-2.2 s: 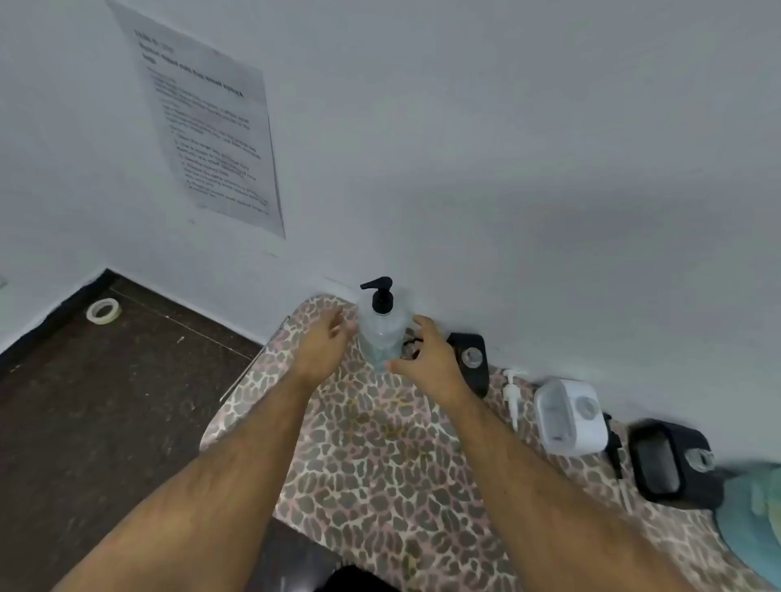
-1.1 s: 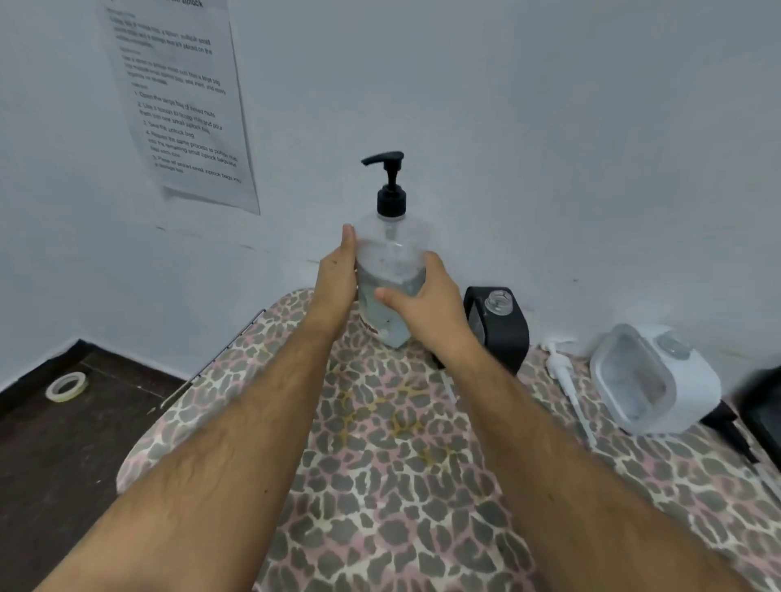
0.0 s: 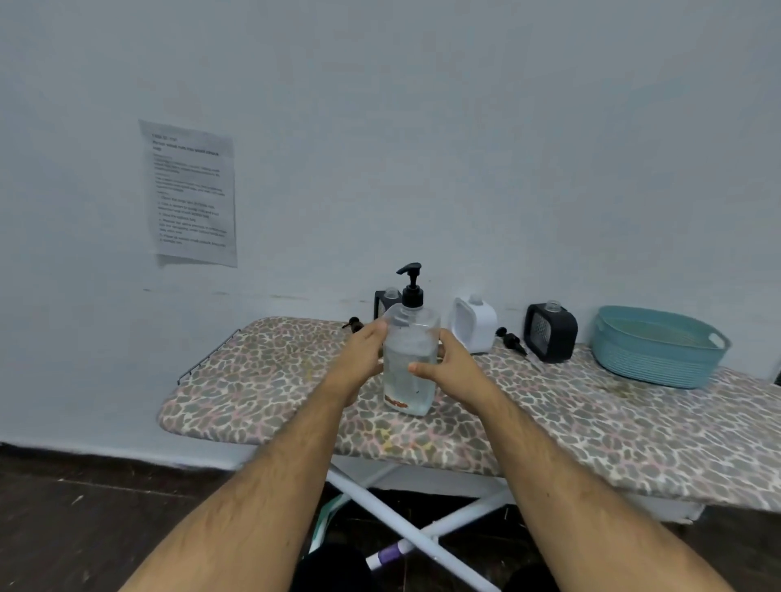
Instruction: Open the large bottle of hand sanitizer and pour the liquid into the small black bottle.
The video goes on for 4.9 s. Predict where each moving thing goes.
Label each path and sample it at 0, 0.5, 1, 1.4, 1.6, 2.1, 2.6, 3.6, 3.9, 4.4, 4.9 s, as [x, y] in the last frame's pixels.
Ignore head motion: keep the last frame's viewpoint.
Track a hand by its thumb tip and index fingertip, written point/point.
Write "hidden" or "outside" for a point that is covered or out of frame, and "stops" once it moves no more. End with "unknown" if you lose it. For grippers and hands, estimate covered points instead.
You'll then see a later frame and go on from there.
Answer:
black pump with long clear tube: [412, 295] [416, 300] [417, 299] [414, 298] [416, 300] [415, 297] [413, 297] [414, 294] [405, 273] [378, 231] [367, 198]
left hand: [387, 318]/[403, 313] [407, 293]/[410, 286] [418, 302]/[425, 294] [438, 303]/[414, 294] [429, 294]/[426, 281] [432, 304]/[411, 269] [431, 307]/[410, 268] [428, 305]/[405, 262] [419, 280]/[397, 246] [393, 235]/[365, 210] [379, 200]/[352, 176]
right hand: [410, 368]/[420, 338] [399, 349]/[421, 315] [395, 354]/[425, 323] [389, 353]/[424, 331] [392, 356]/[425, 330] stops

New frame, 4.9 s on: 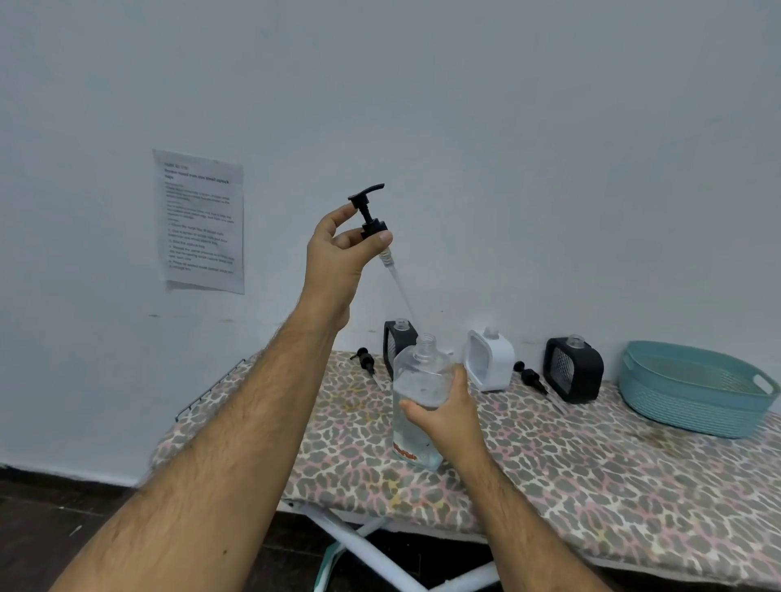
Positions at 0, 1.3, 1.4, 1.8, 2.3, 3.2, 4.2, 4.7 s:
large clear sanitizer bottle: [422, 405] [423, 406] [423, 406] [422, 403] [422, 403] [420, 403] [466, 394] [467, 395]
black pump with long clear tube: [375, 232] [312, 242] [301, 251] [271, 311] [278, 358] [308, 400] stops
left hand: [388, 236]/[359, 209] [323, 238]/[293, 238] [309, 246]/[283, 250] [271, 301]/[261, 311] [284, 350]/[283, 359] [317, 387]/[304, 402] [412, 356]/[389, 340] [429, 352]/[399, 338]
right hand: [403, 401]/[437, 364] [402, 403]/[437, 364] [402, 403]/[437, 364] [402, 401]/[437, 363] [403, 401]/[438, 365] [402, 403]/[436, 368] [443, 387]/[483, 361] [443, 395]/[483, 366]

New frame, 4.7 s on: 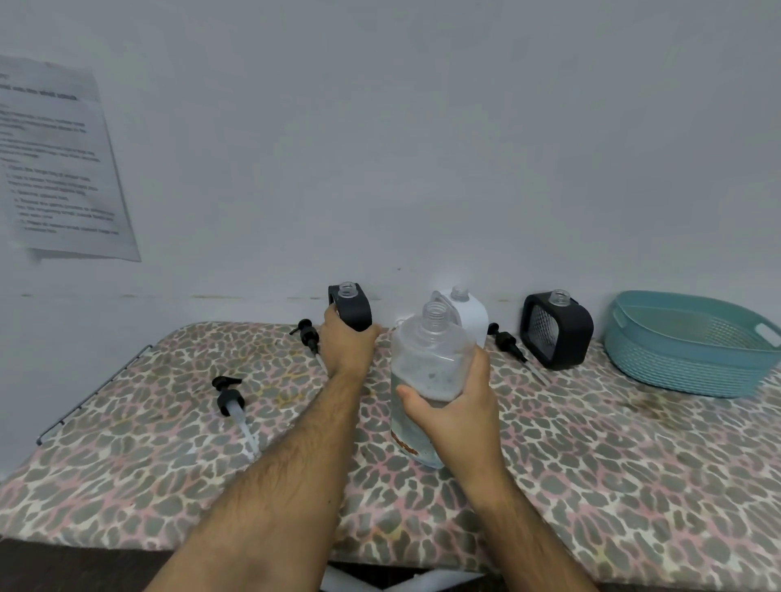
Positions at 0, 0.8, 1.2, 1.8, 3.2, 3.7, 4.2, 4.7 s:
large clear sanitizer bottle: [430, 387] [466, 408] [521, 431] [553, 443] [532, 434] [530, 429] [530, 422] [534, 419]
small black square bottle: [350, 314] [376, 381] [415, 429] [423, 432] [428, 448] stops
left hand: [383, 324]/[346, 307] [401, 402]/[375, 362] [433, 455]/[411, 403] [435, 461]/[415, 407] [447, 487]/[424, 421] stops
right hand: [397, 390]/[451, 344] [429, 424]/[488, 352] [492, 446]/[533, 370] [510, 464]/[575, 385] [526, 468]/[537, 373] [534, 464]/[522, 375] [547, 455]/[523, 366] [553, 446]/[520, 359]

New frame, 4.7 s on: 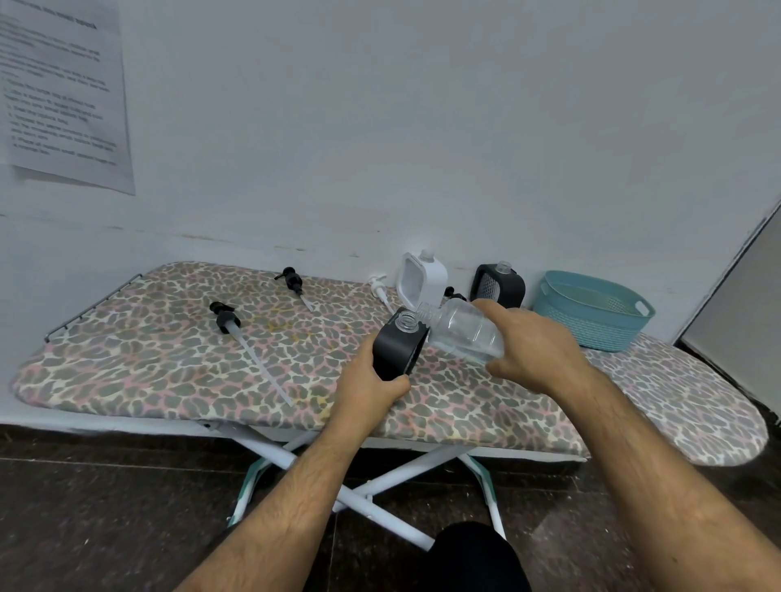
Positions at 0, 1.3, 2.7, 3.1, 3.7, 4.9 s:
right hand: [487, 353]/[471, 292] [500, 343]/[476, 286] stops

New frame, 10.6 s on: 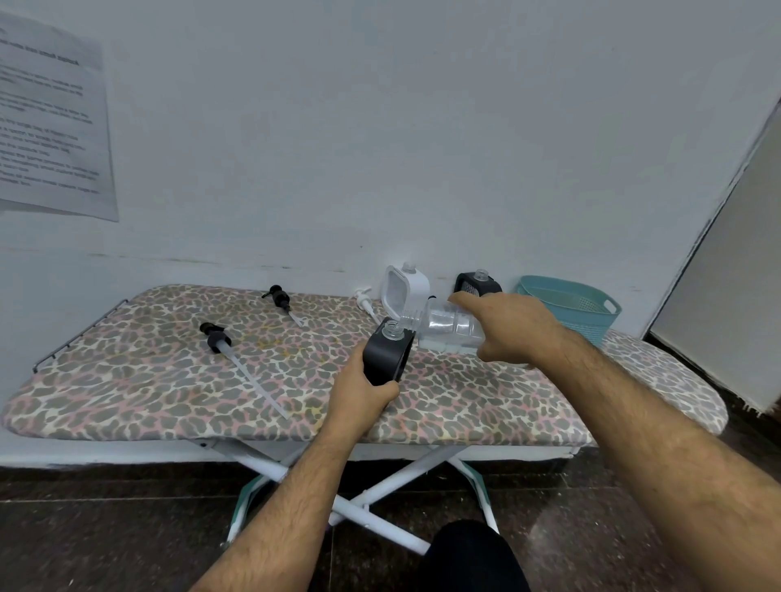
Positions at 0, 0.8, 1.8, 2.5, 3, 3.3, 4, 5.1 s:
large clear sanitizer bottle: [460, 327] [461, 327] [456, 354] [454, 339] [450, 349] [442, 344] [438, 341] [441, 336]
small black square bottle: [387, 355] [386, 355] [382, 356] [379, 358] [369, 344] [362, 328] stops
left hand: [398, 386]/[383, 343] [398, 386]/[384, 343] [394, 382]/[382, 343] [379, 378]/[367, 338] [352, 354]/[346, 322] [347, 340]/[339, 309] [338, 340]/[336, 301] [347, 337]/[331, 306]
right hand: [476, 338]/[447, 287] [476, 337]/[446, 287] [455, 375]/[450, 312] [433, 347]/[467, 306] [424, 353]/[468, 315] [417, 350]/[456, 315] [414, 347]/[451, 312] [414, 342]/[457, 311]

